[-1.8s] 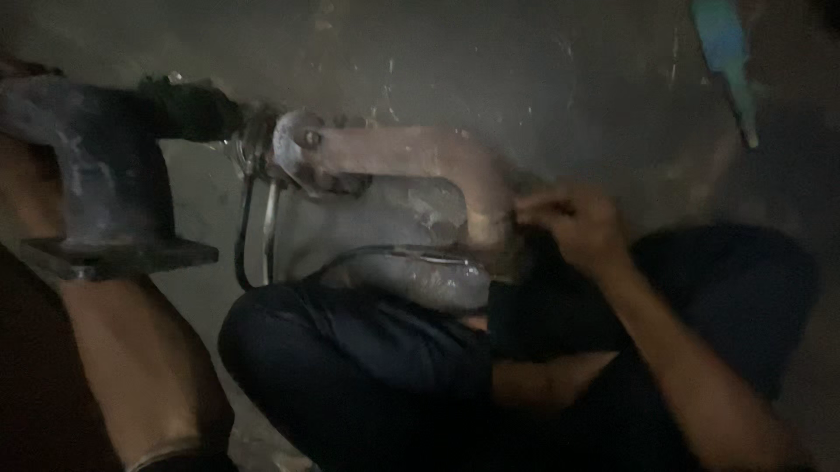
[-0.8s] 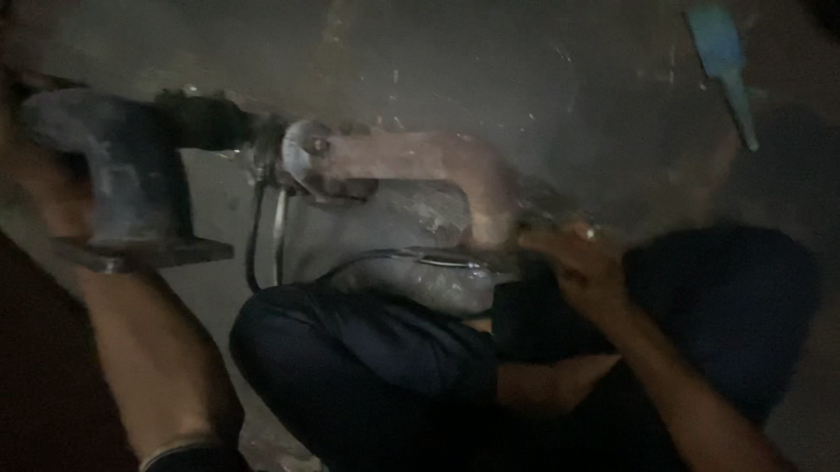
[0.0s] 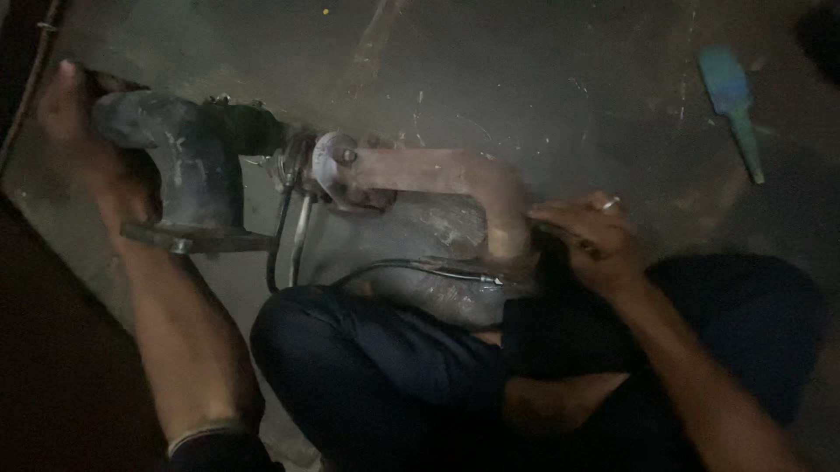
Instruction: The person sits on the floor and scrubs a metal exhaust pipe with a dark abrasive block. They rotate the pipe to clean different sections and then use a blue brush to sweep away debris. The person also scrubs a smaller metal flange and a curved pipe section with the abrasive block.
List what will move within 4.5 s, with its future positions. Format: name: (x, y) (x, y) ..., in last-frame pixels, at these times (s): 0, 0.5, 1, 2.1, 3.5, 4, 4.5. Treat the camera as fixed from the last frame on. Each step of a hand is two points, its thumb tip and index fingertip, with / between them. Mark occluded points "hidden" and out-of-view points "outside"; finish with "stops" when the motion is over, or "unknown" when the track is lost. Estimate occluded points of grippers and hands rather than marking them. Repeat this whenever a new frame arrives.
turbocharger and exhaust pipe assembly: (336, 170) (309, 185) (326, 172) (338, 170) (334, 163) (323, 162) (325, 167)
blue brush: (731, 105) (731, 105) (738, 103) hidden (607, 172) (618, 162) (612, 168)
left hand: (80, 77)/(115, 105) (88, 80)/(118, 99) (101, 129)/(127, 140) (111, 172)/(130, 176) (117, 147)/(136, 150) (122, 133)/(143, 136) (131, 119)/(154, 121)
right hand: (560, 216)/(530, 205) (538, 230)/(528, 217) (708, 155)/(730, 150) (516, 247)/(500, 229) (567, 201)/(570, 214) (562, 201)/(555, 214) (566, 193)/(565, 197)

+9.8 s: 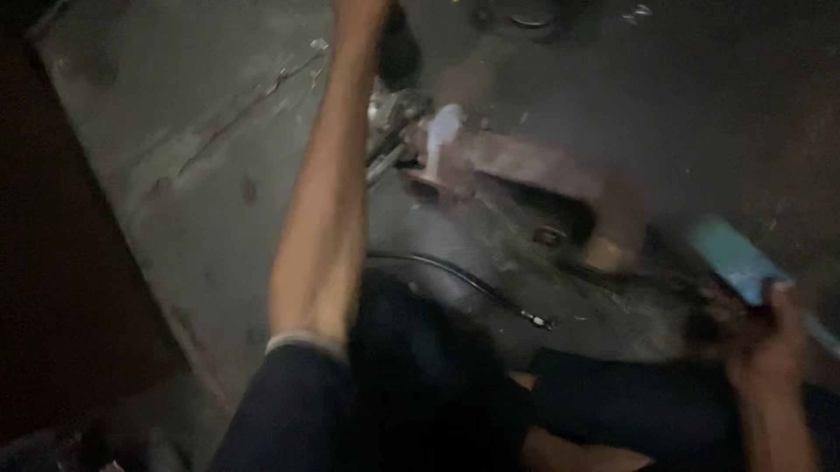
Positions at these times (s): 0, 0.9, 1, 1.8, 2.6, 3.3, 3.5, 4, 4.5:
turbocharger and exhaust pipe assembly: hidden (434, 149) (441, 145) (466, 122) (476, 125) (467, 123) (469, 126) (473, 154) (495, 211)
blue brush: (761, 278) (768, 297) (768, 293) (777, 300) (766, 303) (755, 301) (752, 302) (761, 299) (761, 296)
right hand: (769, 282)/(745, 268) (761, 290)/(731, 276) (765, 285)/(740, 271) (782, 294)/(748, 273) (767, 296)/(741, 288) (756, 297)/(738, 287) (751, 300)/(728, 288) (765, 299)/(743, 291) (756, 293)/(749, 276)

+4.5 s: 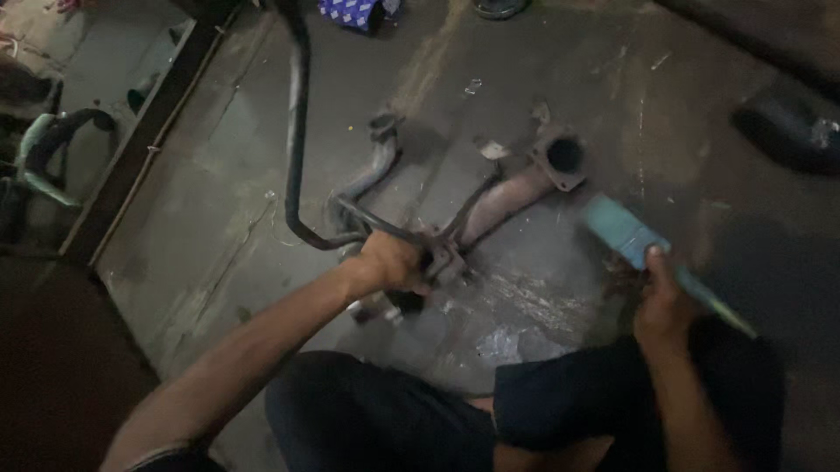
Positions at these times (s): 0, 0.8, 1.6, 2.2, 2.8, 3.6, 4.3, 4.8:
turbocharger and exhaust pipe assembly: (430, 258) (471, 203) (473, 205) (488, 226) (528, 212) (526, 223) (517, 262) (495, 241)
blue brush: (654, 256) (643, 269) (714, 234) (765, 233) stops
left hand: (426, 294)/(408, 269) (479, 180)/(441, 200) (497, 208)/(463, 213) (476, 286)/(469, 270) (422, 303)/(420, 270) (476, 362)/(467, 318) (393, 322)/(398, 291) (409, 312)/(414, 278)
right hand: (660, 252)/(656, 238) (653, 262)/(625, 252) (713, 224)/(696, 228) (606, 245)/(599, 236) (516, 312)/(568, 250) (595, 263)/(611, 245) (579, 197)/(579, 180) (615, 233)/(606, 185)

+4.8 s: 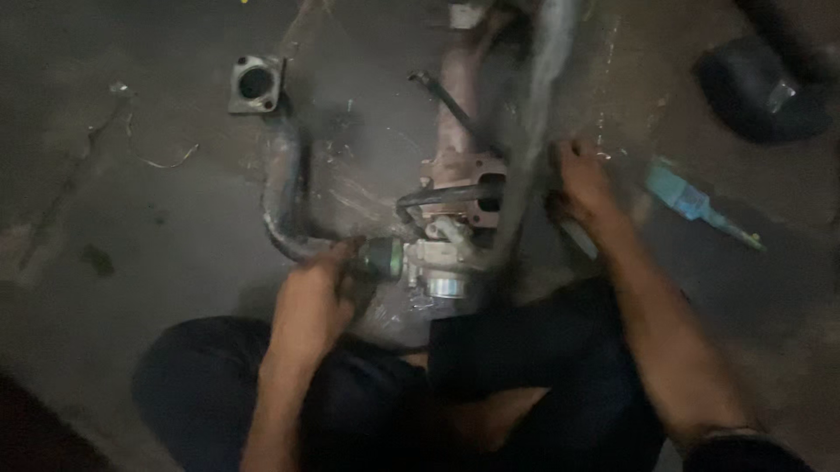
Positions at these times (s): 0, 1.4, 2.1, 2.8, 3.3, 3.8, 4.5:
turbocharger and exhaust pipe assembly: (457, 199) (442, 197) (439, 201) stops
dark flat abrasive block: (558, 170) (564, 186) (520, 158) (519, 166) (511, 175) (519, 175) (518, 155)
left hand: (347, 285)/(354, 240) (284, 166)/(316, 172) (287, 165)/(326, 171) (287, 169)/(326, 174) stops
right hand: (557, 197)/(557, 145) (553, 193)/(566, 190) (500, 172)/(515, 173) (505, 180)/(526, 188) (496, 187)/(515, 186) (504, 186)/(526, 187) (494, 180)/(517, 189)

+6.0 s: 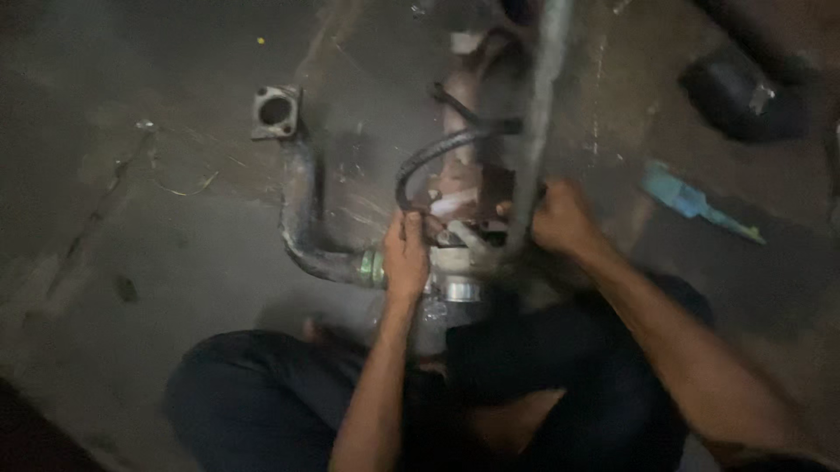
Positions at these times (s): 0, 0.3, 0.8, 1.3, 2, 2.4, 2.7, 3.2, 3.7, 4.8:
turbocharger and exhaust pipe assembly: (465, 203) (462, 202) (465, 201) (465, 203) (483, 216) (483, 216) (457, 225) (442, 226) (436, 237) (402, 114)
dark flat abrasive block: (507, 193) (526, 204) (549, 194) (553, 206) (604, 199) (559, 260) (519, 279) (525, 284) (520, 282) (592, 151)
left hand: (414, 211)/(426, 214) (412, 209)/(426, 212) (414, 205)/(429, 209) (415, 210)/(427, 210) (373, 407)/(366, 363) (404, 414)/(397, 367) (371, 324)/(378, 294) (354, 150)/(373, 157) (307, 190)/(313, 186) (257, 168)/(248, 145)
right hand: (501, 211)/(516, 204) (517, 215)/(528, 224) (526, 209)/(551, 209) (525, 219)/(544, 224) (585, 207)/(588, 189) (540, 287)/(550, 249) (496, 284)/(507, 284) (502, 283)/(513, 296) (494, 279)/(500, 280) (569, 159)/(564, 172)

